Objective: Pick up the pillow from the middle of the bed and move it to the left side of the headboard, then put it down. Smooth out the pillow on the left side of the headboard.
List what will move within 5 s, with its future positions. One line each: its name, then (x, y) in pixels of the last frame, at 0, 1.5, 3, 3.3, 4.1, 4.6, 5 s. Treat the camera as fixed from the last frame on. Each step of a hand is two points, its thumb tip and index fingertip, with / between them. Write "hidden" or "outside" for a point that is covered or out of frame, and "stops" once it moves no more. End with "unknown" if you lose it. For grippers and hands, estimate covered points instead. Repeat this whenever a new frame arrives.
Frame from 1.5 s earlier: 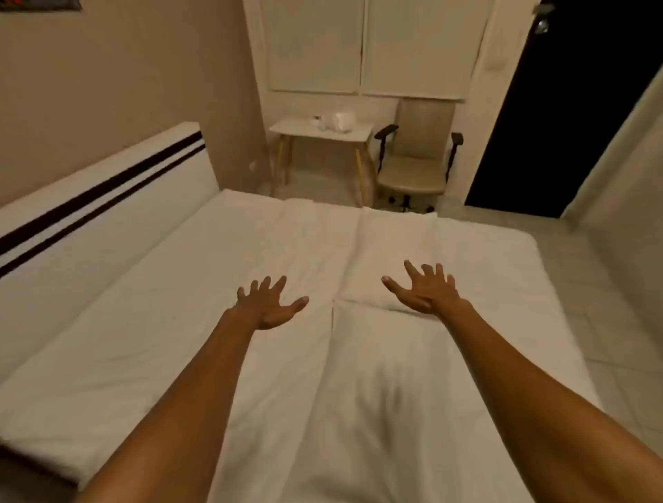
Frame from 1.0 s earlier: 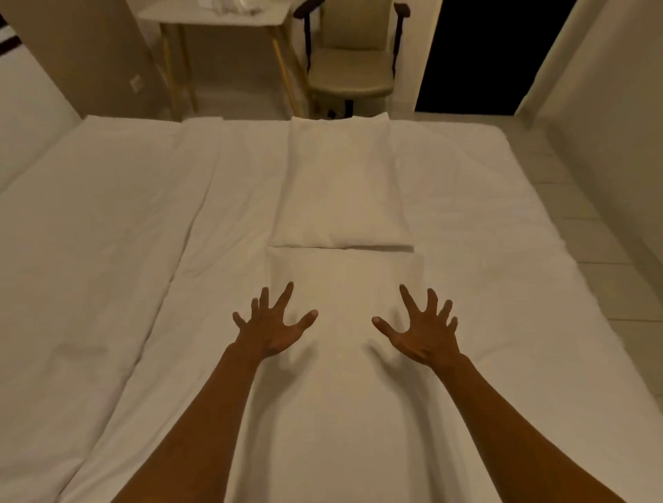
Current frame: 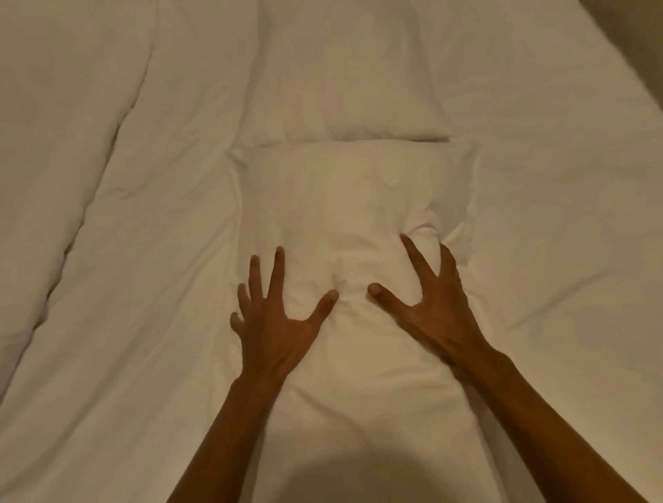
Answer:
white pillow: (357, 322) (317, 490) hidden hidden outside outside outside

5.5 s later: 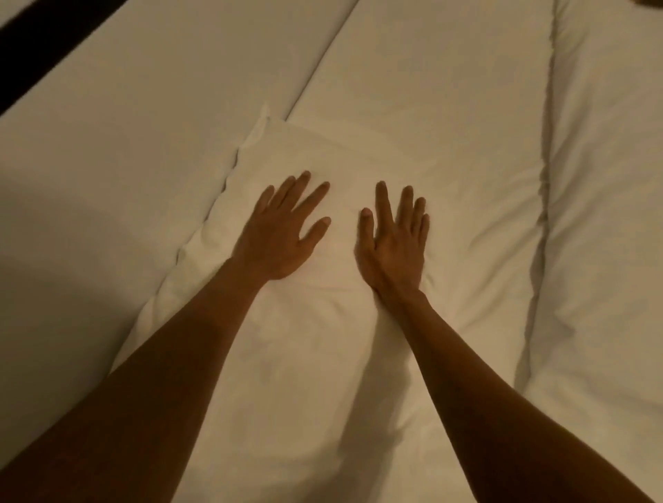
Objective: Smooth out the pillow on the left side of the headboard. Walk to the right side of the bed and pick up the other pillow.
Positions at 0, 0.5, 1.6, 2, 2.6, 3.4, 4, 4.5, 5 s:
white pillow: (300, 311) (291, 332) (312, 371) (312, 371) (312, 371) (312, 371) hidden hidden hidden
left hand: (322, 221)/(322, 186) (277, 283)/(280, 241) outside unknown
right hand: (367, 214)/(384, 186) (355, 294)/(388, 260) outside/(455, 476) outside unknown

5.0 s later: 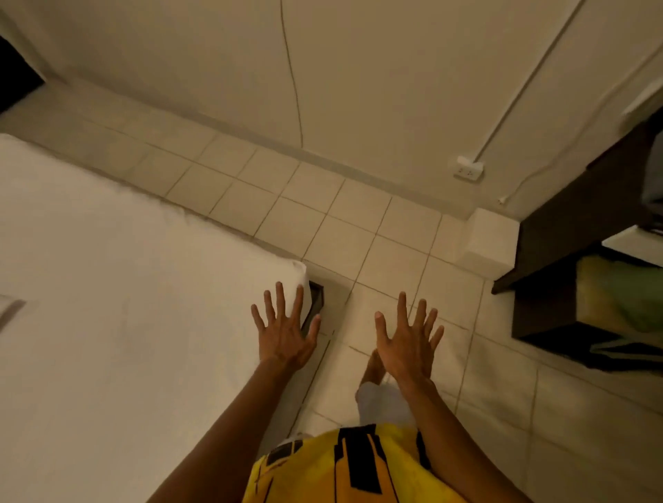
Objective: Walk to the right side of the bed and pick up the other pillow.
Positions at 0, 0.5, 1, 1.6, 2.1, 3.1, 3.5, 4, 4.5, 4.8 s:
left hand: (318, 314)/(296, 284) (334, 205)/(306, 188) (295, 120)/(267, 119) (228, 89)/(198, 94) (151, 77)/(126, 85) (21, 40)/outside outside outside outside outside
right hand: (380, 315)/(405, 293) (379, 186)/(392, 173) (318, 101)/(321, 93) (238, 63)/(233, 60) (169, 60)/(166, 54) (43, 25)/(45, 25) outside outside outside outside

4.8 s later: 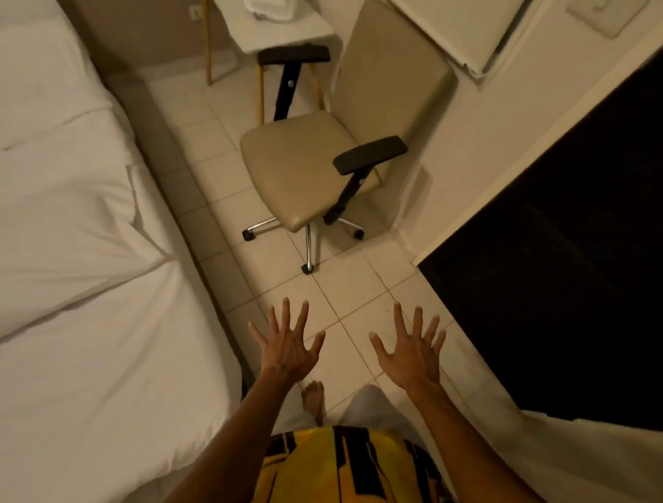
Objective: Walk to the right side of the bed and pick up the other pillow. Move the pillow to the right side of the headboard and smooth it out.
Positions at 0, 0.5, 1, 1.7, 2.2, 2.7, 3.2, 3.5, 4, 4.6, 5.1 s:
white pillow: (67, 254) (67, 254) (67, 254) (67, 254) (67, 254) (19, 280) (17, 276) (21, 284) outside outside outside
left hand: (323, 332)/(304, 300) (256, 241)/(225, 234) (194, 198)/(166, 199) (48, 158)/(24, 185) outside (4, 266)/outside outside outside outside outside outside
right hand: (374, 335)/(401, 305) (292, 228)/(308, 205) (219, 174)/(224, 152) (69, 138)/(66, 131) outside outside outside outside outside outside outside

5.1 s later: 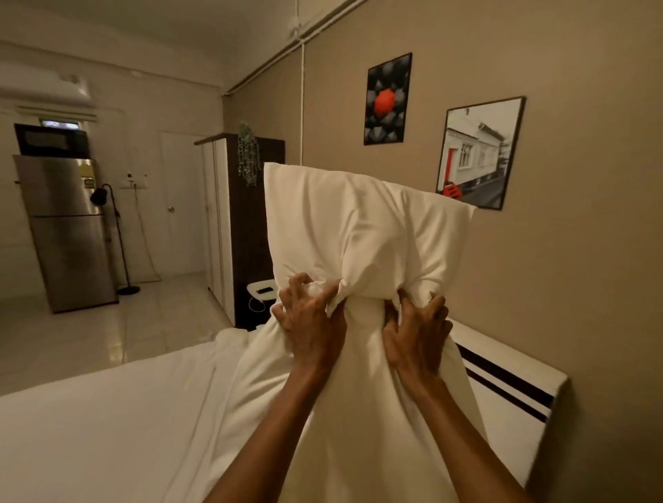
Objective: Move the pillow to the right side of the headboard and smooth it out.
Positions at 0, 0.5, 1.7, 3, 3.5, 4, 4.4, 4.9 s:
white pillow: (363, 316) (424, 331) (390, 383) (370, 404) (361, 404) stops
left hand: (340, 301)/(340, 285) (407, 319)/(402, 307) (377, 377)/(373, 374) (355, 394)/(346, 399) (336, 381)/(329, 374) (329, 387)/(321, 379) stops
right hand: (394, 308)/(400, 291) (444, 325)/(450, 315) (395, 367)/(395, 365) (375, 381)/(379, 381) (353, 369)/(351, 360) (355, 368)/(351, 357) (346, 360)/(343, 351) (345, 363)/(341, 354)

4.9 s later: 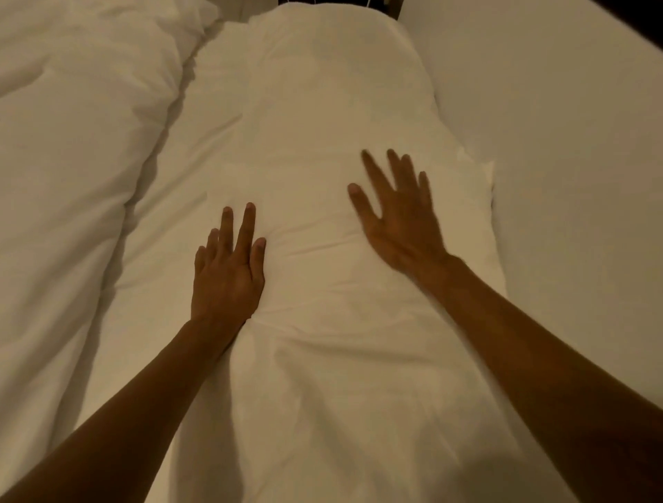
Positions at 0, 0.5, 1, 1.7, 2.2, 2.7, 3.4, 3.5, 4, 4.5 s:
white pillow: (352, 322) (354, 316) (353, 323) (372, 364) (371, 476) outside outside outside (381, 501) (381, 469)
left hand: (260, 242)/(247, 207) (339, 199)/(337, 172) (329, 206)/(326, 173) (318, 283)/(311, 246) outside/(241, 433) outside outside/(305, 446) (336, 499)/(300, 423) (338, 457)/(287, 392) (334, 422)/(299, 359)
right hand: (359, 191)/(371, 155) (376, 205)/(381, 177) (402, 214)/(422, 188) (430, 284)/(442, 252) (485, 472)/(516, 407) outside outside/(525, 452) (441, 499)/(513, 450) (446, 440)/(498, 388) (445, 403)/(491, 354)

